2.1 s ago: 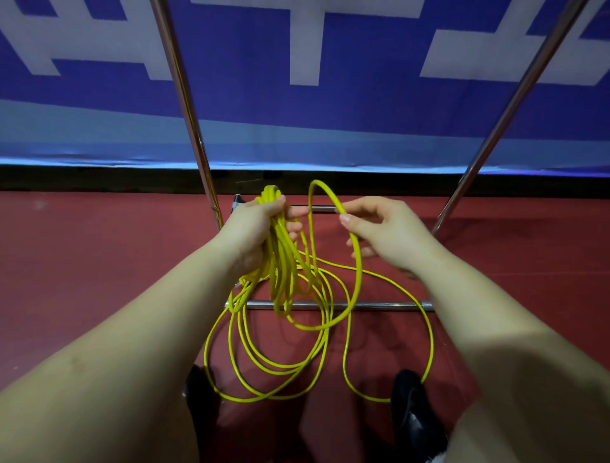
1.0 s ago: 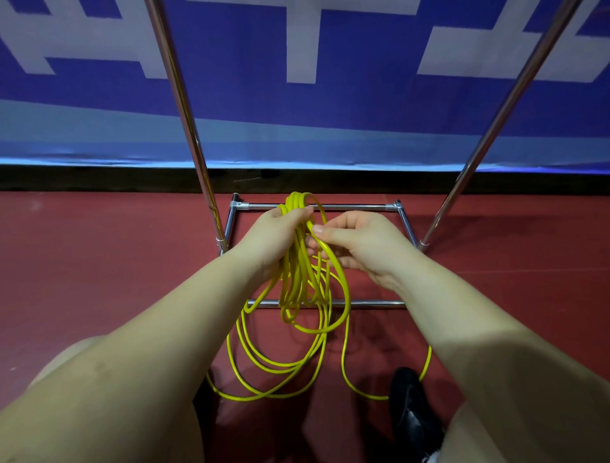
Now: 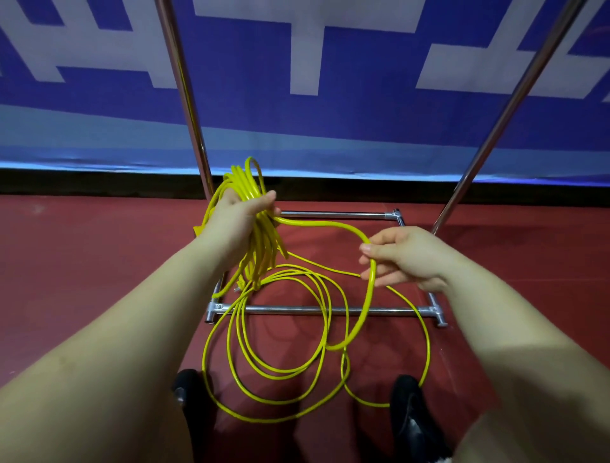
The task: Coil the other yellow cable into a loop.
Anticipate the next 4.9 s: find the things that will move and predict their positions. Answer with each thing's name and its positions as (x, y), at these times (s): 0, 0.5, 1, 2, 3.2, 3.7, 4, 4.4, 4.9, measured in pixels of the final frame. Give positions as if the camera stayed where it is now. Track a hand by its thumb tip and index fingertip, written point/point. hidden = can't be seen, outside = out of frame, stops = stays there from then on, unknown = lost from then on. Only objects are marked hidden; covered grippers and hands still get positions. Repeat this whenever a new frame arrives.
yellow extension cable: (261, 239) (281, 228) (328, 248) (290, 252) (305, 260) (317, 275) (314, 272) (293, 263) (297, 257)
left hand: (274, 192)/(262, 192) (298, 211)/(288, 214) (342, 249)/(341, 235) (289, 205)/(297, 210) (331, 240)/(323, 236) (346, 272)/(338, 257) (341, 259)/(339, 248) (308, 215)/(298, 226) (310, 215)/(307, 224)
right hand: (359, 249)/(359, 253) (380, 220)/(379, 223) (377, 219)/(377, 219) (303, 251)/(315, 255) (343, 220)/(341, 221) (344, 212)/(343, 221) (348, 207)/(345, 218) (298, 276)/(314, 265) (312, 252)/(316, 253)

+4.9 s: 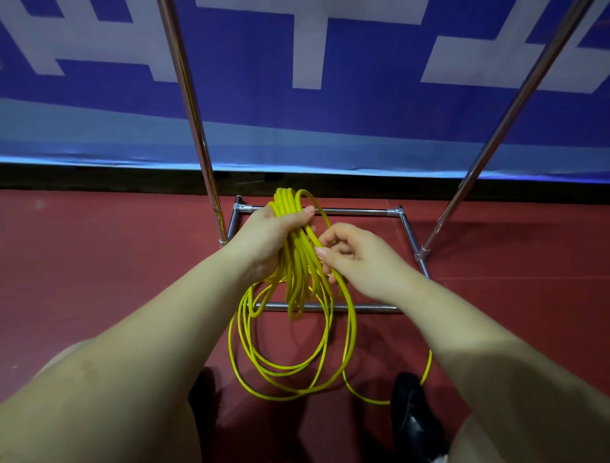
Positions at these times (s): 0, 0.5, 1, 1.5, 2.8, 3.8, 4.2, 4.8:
yellow extension cable: (299, 254) (271, 242) (275, 238) (324, 263) (270, 246) (313, 275) (314, 280) (290, 269)
left hand: (313, 211)/(310, 220) (269, 189)/(271, 192) (293, 206)/(287, 199) (343, 242)/(344, 241) (267, 196)/(273, 201) (353, 268)/(345, 246) (349, 272)/(344, 253) (304, 222)/(302, 234)
right hand: (315, 248)/(319, 250) (346, 292)/(349, 293) (368, 242)/(367, 243) (359, 215)/(360, 218) (312, 291)/(313, 287) (349, 220)/(348, 228) (346, 216)/(350, 225) (295, 240)/(319, 253)

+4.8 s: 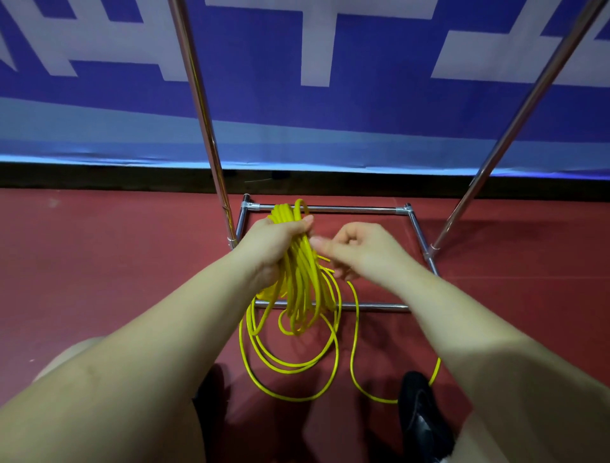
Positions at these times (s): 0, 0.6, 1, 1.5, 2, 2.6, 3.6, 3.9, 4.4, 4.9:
yellow extension cable: (300, 267) (284, 249) (266, 234) (289, 235) (335, 265) (330, 269) (299, 256) (284, 247) (294, 250) (320, 268)
left hand: (314, 220)/(312, 232) (279, 196)/(282, 201) (258, 182)/(261, 188) (310, 209)/(296, 207) (355, 241)/(355, 244) (352, 246)/(354, 243) (304, 210)/(308, 220) (280, 198)/(285, 205) (303, 202)/(304, 213) (355, 244)/(344, 245)
right hand: (306, 238)/(329, 251) (323, 278)/(330, 289) (362, 255)/(356, 258) (389, 221)/(387, 225) (387, 207)/(389, 213) (368, 201)/(368, 222) (316, 236)/(323, 240) (332, 267)/(328, 262) (366, 221)/(354, 205) (364, 210)/(368, 215)

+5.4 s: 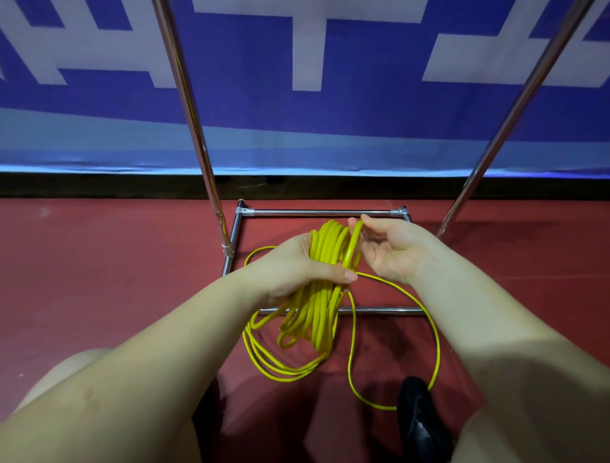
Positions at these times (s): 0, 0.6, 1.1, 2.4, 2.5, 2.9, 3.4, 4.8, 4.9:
yellow extension cable: (319, 286) (295, 269) (270, 252) (326, 274) (317, 271) (297, 268) (265, 253) (317, 290) (319, 291)
left hand: (359, 287)/(354, 259) (307, 225)/(315, 227) (265, 201)/(266, 201) (353, 266)/(339, 245) (341, 251)/(337, 244) (315, 227)/(309, 237) (269, 198)/(265, 205) (340, 258)/(349, 254) (342, 260)/(349, 256)
right hand: (354, 217)/(357, 220) (299, 271)/(316, 268) (331, 285)/(337, 292) (363, 213)/(358, 226) (353, 208)/(348, 227) (289, 279)/(315, 273) (309, 302)/(315, 296) (346, 221)/(347, 230) (346, 221)/(348, 230)

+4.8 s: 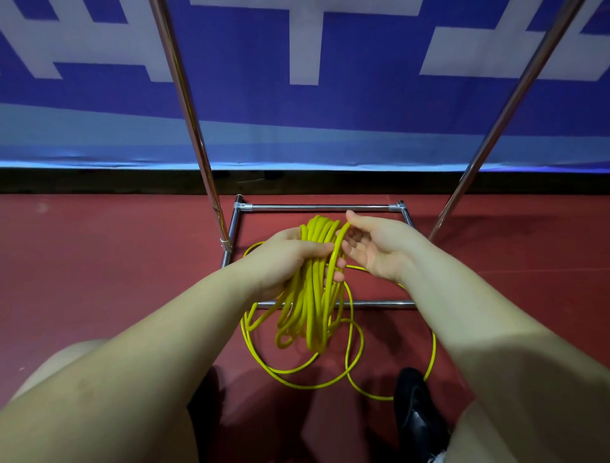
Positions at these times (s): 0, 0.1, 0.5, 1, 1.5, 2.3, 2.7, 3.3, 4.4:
yellow extension cable: (313, 282) (315, 283) (306, 270) (285, 263) (259, 242) (315, 264) (312, 258) (280, 250) (294, 263)
left hand: (335, 249)/(344, 245) (338, 251)/(344, 247) (327, 243)/(328, 240) (288, 214)/(293, 220) (263, 200)/(265, 200) (344, 252)/(322, 243) (329, 245)/(320, 231) (281, 210)/(286, 207) (322, 228)/(317, 230)
right hand: (341, 214)/(343, 222) (342, 213)/(343, 222) (335, 204)/(329, 230) (310, 273)/(314, 285) (362, 265)/(357, 270) (367, 215)/(365, 218) (354, 205)/(353, 212) (313, 275)/(324, 290) (347, 216)/(349, 221)

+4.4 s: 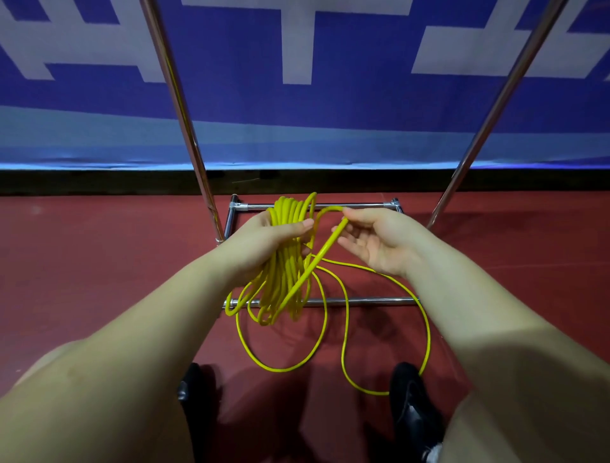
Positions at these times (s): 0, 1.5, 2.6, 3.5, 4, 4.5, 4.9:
yellow extension cable: (287, 260) (265, 244) (286, 247) (273, 246) (241, 233) (261, 248) (303, 265)
left hand: (314, 225)/(309, 227) (268, 198)/(265, 200) (314, 236)/(293, 222) (284, 207)/(279, 210) (238, 181)/(238, 185) (278, 202)/(273, 207) (333, 242)/(332, 234)
right hand: (339, 213)/(340, 217) (291, 299)/(305, 302) (363, 201)/(364, 208) (288, 263)/(300, 260) (318, 276)/(316, 278) (345, 211)/(345, 211) (339, 208)/(337, 212)

